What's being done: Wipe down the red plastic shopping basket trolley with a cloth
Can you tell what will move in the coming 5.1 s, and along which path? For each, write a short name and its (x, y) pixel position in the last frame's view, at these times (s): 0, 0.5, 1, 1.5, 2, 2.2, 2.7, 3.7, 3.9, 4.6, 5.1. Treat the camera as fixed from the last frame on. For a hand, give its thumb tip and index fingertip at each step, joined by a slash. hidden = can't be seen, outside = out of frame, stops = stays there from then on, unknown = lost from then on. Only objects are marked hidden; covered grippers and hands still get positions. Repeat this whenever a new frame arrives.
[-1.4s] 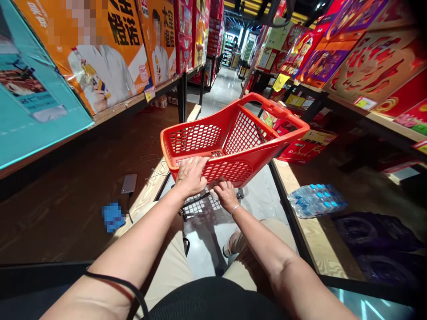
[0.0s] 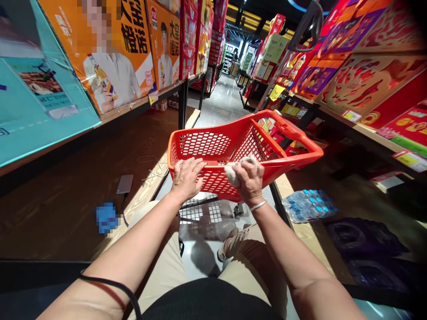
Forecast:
red plastic shopping trolley: (234, 157) (234, 158) (236, 161) (236, 158) (236, 161) (244, 160) (241, 161) (234, 161) (233, 158) (222, 164) (218, 162)
off-white cloth: (235, 172) (213, 191) (228, 190) (226, 170) (257, 174) (239, 184) (256, 183) (231, 179) (217, 189) (257, 177) (219, 168)
left hand: (201, 178)/(206, 165) (201, 179)/(206, 167) (199, 179)/(204, 167) (212, 180)/(218, 162) (215, 181)/(223, 163) (217, 182)/(223, 166) (210, 181)/(219, 165) (200, 176)/(210, 161) (198, 176)/(209, 160) (194, 174)/(204, 160) (198, 175)/(205, 161)
right hand: (235, 173)/(232, 166) (213, 193)/(211, 191) (227, 193)/(224, 189) (229, 177)/(224, 169) (252, 185)/(251, 174) (234, 193)/(230, 186) (242, 187)/(246, 182) (224, 185)/(221, 177) (218, 197)/(211, 192) (259, 180)/(256, 172) (221, 177)/(220, 162)

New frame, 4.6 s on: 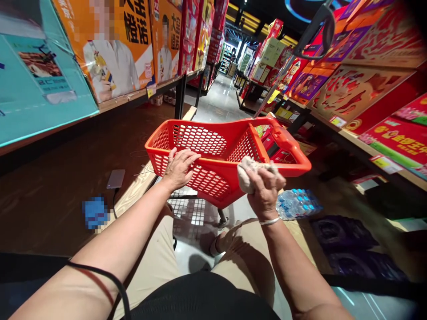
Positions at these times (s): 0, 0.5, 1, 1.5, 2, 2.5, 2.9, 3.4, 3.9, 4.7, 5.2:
red plastic shopping trolley: (219, 160) (215, 158) (212, 158) (215, 156) (211, 156) (209, 155) (209, 153) (205, 150) (213, 145) (220, 150) (217, 150)
off-white cloth: (252, 173) (216, 163) (299, 163) (233, 199) (228, 198) (293, 164) (285, 163) (290, 153) (277, 163) (270, 140) (238, 155)
left hand: (191, 170)/(201, 156) (195, 170)/(202, 157) (195, 171)/(202, 158) (208, 170)/(210, 159) (205, 171)/(207, 159) (205, 170)/(205, 159) (203, 168)/(202, 157) (197, 158)/(194, 152) (233, 169)/(238, 149) (226, 164)/(229, 154) (220, 167)/(224, 161)
right hand: (254, 177)/(252, 169) (218, 172)/(218, 158) (282, 165)/(291, 160) (235, 205)/(231, 197) (229, 199)/(225, 195) (289, 166)/(290, 158) (278, 166)/(277, 156) (282, 157)/(288, 145) (269, 169)/(267, 160) (268, 145)/(262, 139) (242, 160)/(236, 157)

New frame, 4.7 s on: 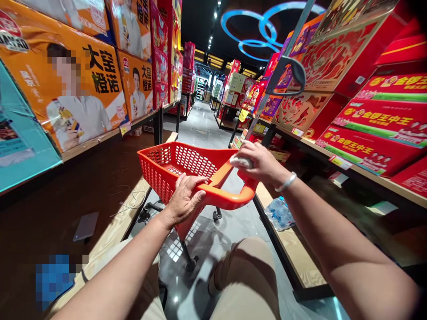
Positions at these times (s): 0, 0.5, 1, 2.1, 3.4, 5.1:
off-white cloth: (241, 162) (216, 179) hidden (258, 157) (262, 194) (263, 158)
left hand: (204, 191)/(207, 180) (198, 196)/(203, 188) (197, 198)/(205, 188) (196, 200)/(203, 191) (207, 195)/(205, 188) (172, 175)/(178, 183)
right hand: (239, 166)/(234, 161) (221, 183)/(215, 180) (228, 166)/(230, 162) (253, 158)/(253, 157) (255, 203)/(261, 189) (260, 161)/(257, 160)

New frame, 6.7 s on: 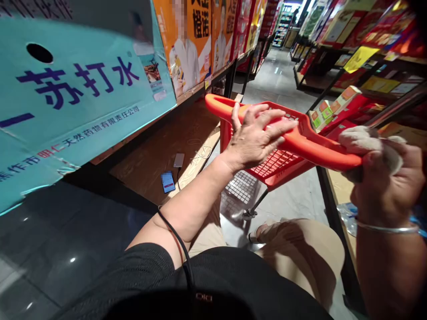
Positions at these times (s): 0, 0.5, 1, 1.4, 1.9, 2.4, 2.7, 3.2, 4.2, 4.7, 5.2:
red plastic shopping trolley: (277, 142) (267, 139) (269, 136) (272, 133) (273, 129) (271, 131) (269, 133) (273, 137) (267, 139) (267, 146) (257, 155)
off-white cloth: (367, 145) (338, 153) (317, 158) (305, 161) (290, 152) (311, 141) (307, 135) (291, 133) (288, 156) (264, 167) (257, 143)
left hand: (294, 146)/(295, 128) (297, 156)/(288, 137) (282, 132)/(282, 132) (272, 120)/(276, 126) (267, 122)/(271, 128) (267, 120)/(257, 126) (256, 112)/(253, 108) (258, 127)/(256, 127) (235, 116)/(220, 101) (234, 122)/(221, 89) (236, 125)/(236, 101)
right hand: (366, 159)/(375, 138) (326, 165)/(316, 145) unknown

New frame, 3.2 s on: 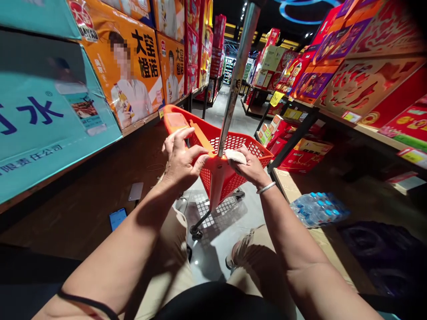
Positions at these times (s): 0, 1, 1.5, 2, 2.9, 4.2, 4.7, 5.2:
red plastic shopping trolley: (222, 162) (221, 162) (221, 168) (216, 177) (216, 176) (216, 174) stops
off-white cloth: (236, 156) (240, 174) (221, 189) (215, 165) (209, 145) (227, 154) (237, 173) (240, 162)
left hand: (206, 156)/(206, 155) (190, 145)/(174, 131) (190, 149)/(174, 122) (193, 152)/(191, 131) (184, 143)/(187, 130) (193, 148)/(197, 141) (204, 166)/(211, 163) (203, 166)/(211, 163)
right hand: (228, 160)/(229, 157) (244, 180)/(242, 174) (225, 197)/(224, 189) unknown

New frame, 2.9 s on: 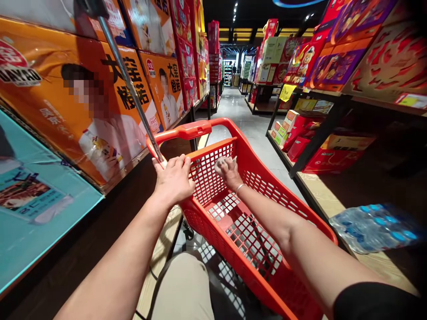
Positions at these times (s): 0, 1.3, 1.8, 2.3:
off-white cloth: (221, 165) (244, 175) (260, 199) (262, 183)
left hand: (190, 178)/(192, 159) (202, 184)/(206, 170) (219, 208)/(227, 199) (218, 208)/(227, 199)
right hand: (223, 174)/(218, 168) (246, 187)/(241, 184) (261, 214)/(261, 214) (257, 201)/(250, 196)

